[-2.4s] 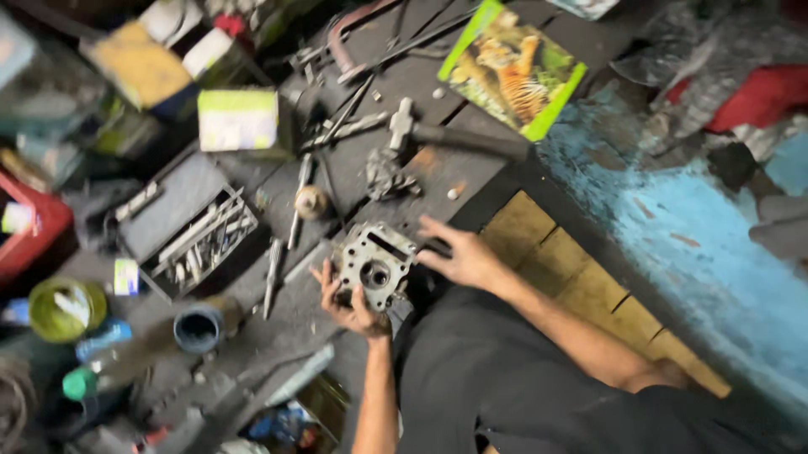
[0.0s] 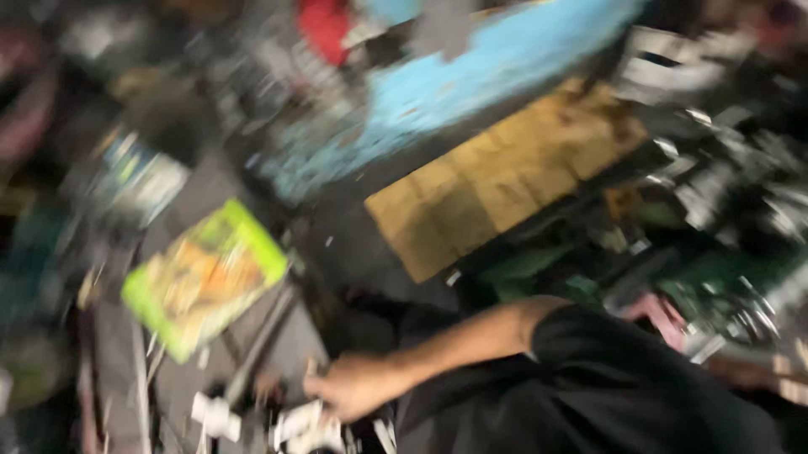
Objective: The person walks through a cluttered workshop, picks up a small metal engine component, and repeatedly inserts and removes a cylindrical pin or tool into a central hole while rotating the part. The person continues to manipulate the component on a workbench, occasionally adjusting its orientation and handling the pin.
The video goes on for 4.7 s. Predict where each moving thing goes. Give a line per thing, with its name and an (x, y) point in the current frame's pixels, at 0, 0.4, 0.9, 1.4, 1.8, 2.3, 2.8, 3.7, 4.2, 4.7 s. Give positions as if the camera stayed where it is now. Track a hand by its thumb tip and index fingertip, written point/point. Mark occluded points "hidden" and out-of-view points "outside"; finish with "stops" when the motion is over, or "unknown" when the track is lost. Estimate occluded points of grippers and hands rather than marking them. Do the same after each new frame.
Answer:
metal engine cylinder head: (307, 430) (309, 433) (306, 441) (309, 432) (310, 433) (309, 430) (309, 431) (301, 446) (294, 433) (294, 434)
thin metal scraping tool: hidden (323, 419) (300, 427) (295, 405) (308, 421) (303, 415) (296, 430) (313, 418) (294, 378) (308, 401)
left hand: (283, 414)/(264, 414) outside (364, 413)/outside (361, 408)/outside (361, 409)/outside (361, 408)/outside (361, 409)/outside (356, 434)/outside (356, 429)/(264, 448) (357, 432)/(259, 451)
right hand: (323, 423)/(317, 392) (333, 415)/(318, 410) (304, 406)/(292, 420) (304, 391)/(291, 412) (308, 402)/(300, 408) (301, 399)/(291, 405) (295, 413)/(283, 413) (317, 409)/(307, 406) (298, 367)/(289, 362) (311, 395)/(306, 384)

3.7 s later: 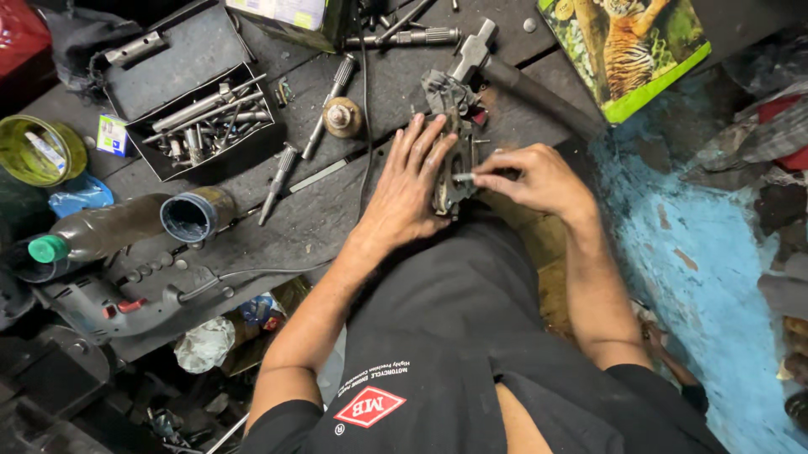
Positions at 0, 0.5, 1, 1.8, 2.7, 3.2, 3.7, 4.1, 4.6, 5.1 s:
thin metal scraping tool: (466, 178) (487, 146) (476, 168) (476, 164) (474, 169) (480, 155) (472, 158) (471, 154) (469, 174) (466, 167)
right hand: (479, 184)/(478, 171) (502, 153)/(504, 141) (485, 174)/(491, 166) (488, 168)/(501, 162) (485, 174)/(494, 165) (491, 162)/(500, 156) (478, 166)/(491, 155) (477, 157)/(493, 142) (479, 180)/(491, 169) (474, 172)/(488, 164)

